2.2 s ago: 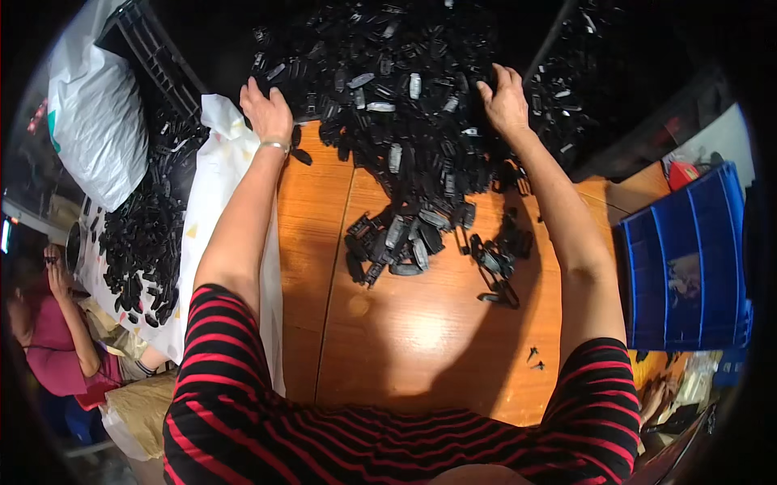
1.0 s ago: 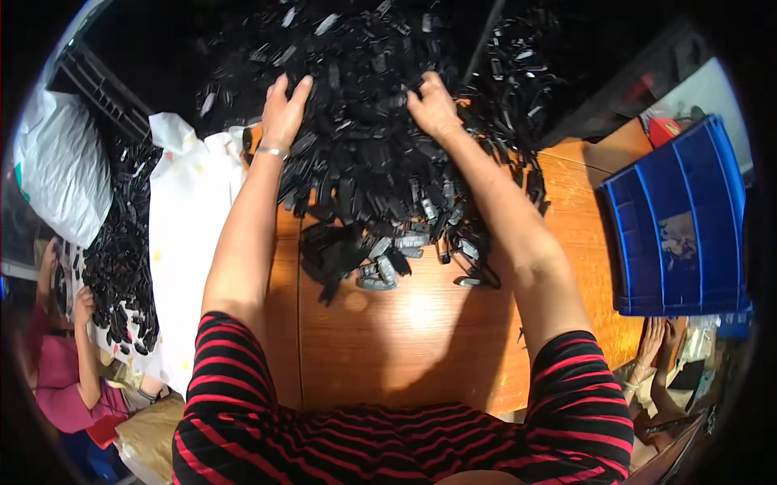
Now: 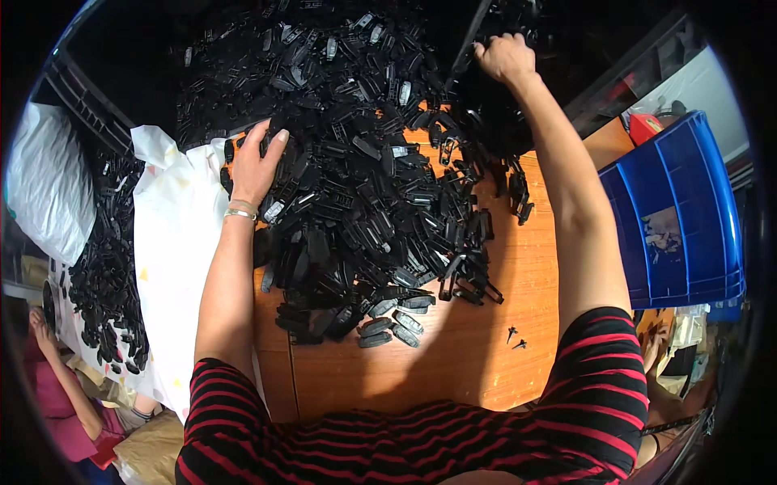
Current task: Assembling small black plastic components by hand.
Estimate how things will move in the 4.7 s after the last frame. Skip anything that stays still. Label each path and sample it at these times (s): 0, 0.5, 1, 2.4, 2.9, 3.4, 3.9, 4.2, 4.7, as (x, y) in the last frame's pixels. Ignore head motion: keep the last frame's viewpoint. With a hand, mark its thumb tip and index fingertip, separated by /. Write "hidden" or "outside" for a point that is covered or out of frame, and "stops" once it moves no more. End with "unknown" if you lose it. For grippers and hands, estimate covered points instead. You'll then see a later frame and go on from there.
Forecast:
pile of black plastic loop frames: (500, 91) (492, 142) (498, 131) (485, 166) (471, 178) (491, 212) stops
left hand: (282, 133)/(274, 120) (292, 127)/(284, 116) (289, 129)/(279, 117) (286, 128)/(278, 117) (285, 122)/(269, 108) (279, 162)/(269, 138) (382, 332)/(391, 320) (396, 330)/(406, 320) (404, 338)/(410, 334)
right hand: (474, 43)/(493, 39) (477, 128)/(482, 109) (495, 29)/(507, 21) (476, 35)/(490, 24) (436, 119)/(452, 108) (427, 182)/(435, 163) (462, 262)/(457, 245) (468, 307)/(470, 301) (457, 304)/(460, 295)

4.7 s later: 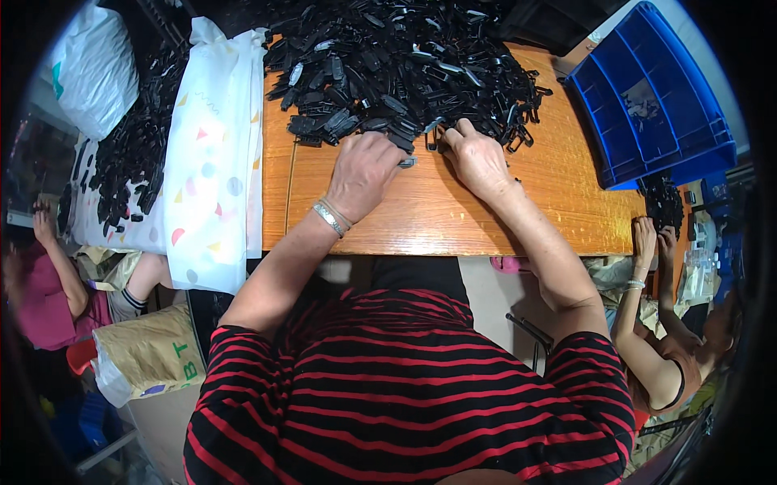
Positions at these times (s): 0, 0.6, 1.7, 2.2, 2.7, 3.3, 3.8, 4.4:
black plastic cover: (401, 160) (383, 181) (388, 174) (390, 175) (392, 182) (381, 196) hidden hidden
black plastic loop frame: (444, 145) (443, 182) (400, 179) (402, 180) (397, 183) hidden hidden hidden
black plastic cover: hidden hidden hidden hidden hidden (365, 149) (373, 147) (390, 162)
black plastic loop frame: hidden hidden hidden hidden hidden (448, 140) (449, 146) (442, 180)
left hand: (396, 166)/(401, 155) (385, 192)/(389, 173) (386, 185)/(387, 165) (388, 186)/(389, 165) (395, 188)/(396, 168) (373, 176)/(386, 184) (374, 140)/(350, 150) (393, 170)/(389, 156)
right hand: (448, 150)/(450, 139) (454, 186)/(440, 168) (397, 192)/(400, 172) (401, 194)/(401, 170) (394, 198)/(404, 167) (378, 206)/(382, 177) (453, 151)/(455, 139) (448, 179)/(453, 175)

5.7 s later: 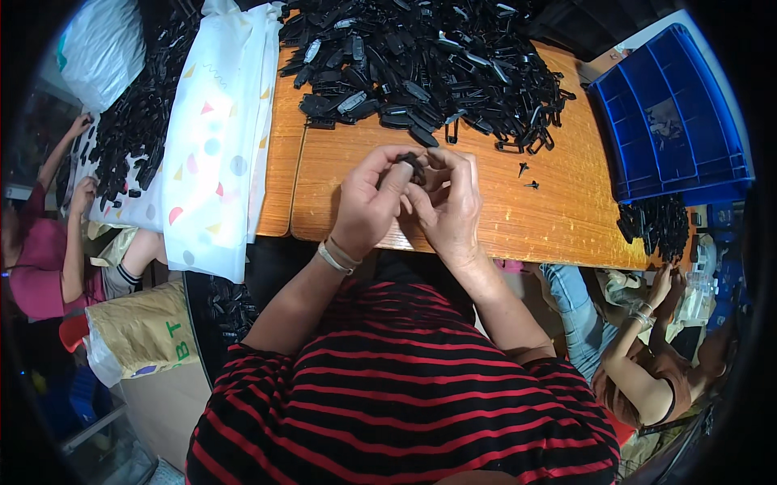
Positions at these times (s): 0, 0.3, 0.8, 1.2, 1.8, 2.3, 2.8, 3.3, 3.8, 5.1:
black plastic cover: (409, 165) (408, 186) hidden hidden hidden hidden hidden hidden hidden hidden
black plastic loop frame: (419, 171) (413, 190) hidden hidden hidden hidden hidden hidden hidden hidden
black plastic cover: hidden (425, 138) (422, 138) (419, 151) (408, 153) (416, 156) (414, 167) (358, 218) hidden hidden
black plastic loop frame: hidden (455, 130) (454, 126) (460, 154) (468, 186) (431, 164) (421, 175) (359, 225) hidden hidden
left hand: (407, 165)/(417, 155) (405, 159)/(422, 174) (426, 134)/(399, 135) (423, 155)/(407, 150) (410, 154)/(412, 141) (411, 167)/(414, 145) (413, 175)/(419, 155) (353, 207)/(366, 208) (245, 315)/(235, 310) (379, 170)/(375, 154)
right hand: (411, 183)/(429, 151) (392, 198)/(409, 163) (442, 132)/(455, 125) (458, 159)/(465, 151) (468, 187)/(472, 177) (427, 172)/(433, 154) (413, 182)/(433, 149) (355, 232)/(352, 187) (369, 247)/(354, 220) (459, 150)/(460, 138)

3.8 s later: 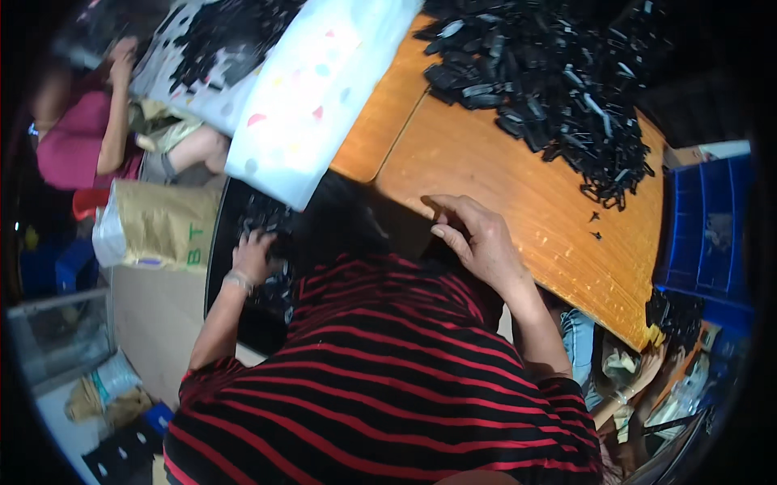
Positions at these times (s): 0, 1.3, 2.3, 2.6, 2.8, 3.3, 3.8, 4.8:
black plastic cover: hidden (487, 156) (505, 164) (505, 169) (502, 175) (486, 195) hidden hidden
black plastic loop frame: hidden (538, 170) (517, 174) (512, 179) (507, 181) hidden hidden hidden
black plastic cover: hidden hidden (458, 137) (458, 137) (458, 137) (458, 137) (465, 142) (485, 156)
black plastic loop frame: hidden hidden hidden hidden hidden (598, 195) (587, 194) (514, 162)
left hand: (278, 244)/(270, 236) (477, 161)/(481, 145) (498, 170)/(503, 157) (497, 176)/(504, 162) (500, 183)/(509, 172) (491, 175)/(491, 192) (455, 148)/(463, 134) (482, 160)/(487, 148)
right hand: (441, 227)/(438, 197) (546, 176)/(552, 167) (514, 185)/(525, 171) (506, 190)/(519, 176) (497, 191)/(515, 177) (469, 205)/(488, 182) (587, 200)/(592, 191) (500, 177)/(509, 162)

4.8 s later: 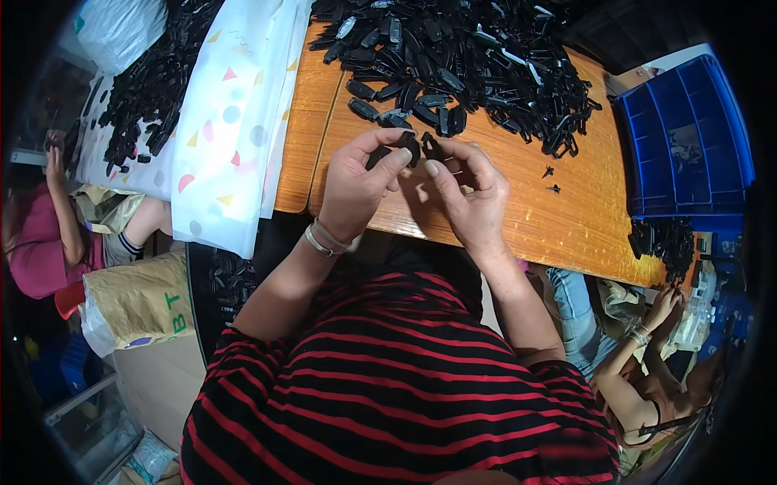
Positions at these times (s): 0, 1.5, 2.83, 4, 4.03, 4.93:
black plastic cover: hidden (401, 127) (382, 141) (398, 145) (398, 145) (394, 177)
black plastic loop frame: hidden hidden (405, 170) (417, 138) (414, 140) (401, 181)
left hand: (406, 153)/(409, 139) (405, 148)/(402, 147) (379, 153)/(379, 139) (391, 153)/(394, 132) (390, 153)/(393, 132) (385, 173)/(400, 160)
right hand: (430, 164)/(435, 145) (482, 146)/(490, 135) (429, 175)/(428, 166) (421, 160)/(427, 134) (420, 159)/(426, 134) (384, 193)/(405, 145)

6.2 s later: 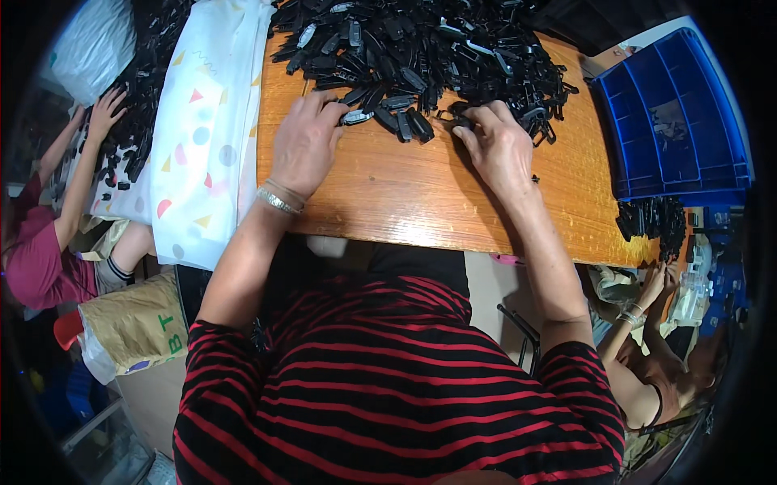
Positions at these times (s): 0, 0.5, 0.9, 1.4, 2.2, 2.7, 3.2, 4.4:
black plastic cover: (330, 109) (332, 139) (344, 141) (380, 145) (387, 151) (381, 166) (386, 180) hidden
black plastic loop frame: (452, 119) (435, 169) (414, 160) (400, 147) (396, 157) (388, 170) hidden hidden
black plastic cover: (356, 118) (356, 118) (356, 118) (356, 118) (356, 118) (356, 118) (356, 118) (380, 144)
left hand: (340, 122)/(342, 108) (329, 144)/(331, 129) (347, 156)/(343, 138) (374, 154)/(377, 133) (381, 165)/(383, 139) (379, 164)/(391, 154) (381, 154)/(394, 168) (370, 136)/(379, 133)
right hand: (461, 126)/(471, 114) (443, 179)/(451, 163) (417, 170)/(426, 158) (400, 163)/(407, 147) (393, 171)/(400, 153) (388, 179)/(409, 153) (383, 185)/(395, 158) (402, 135)/(403, 119)

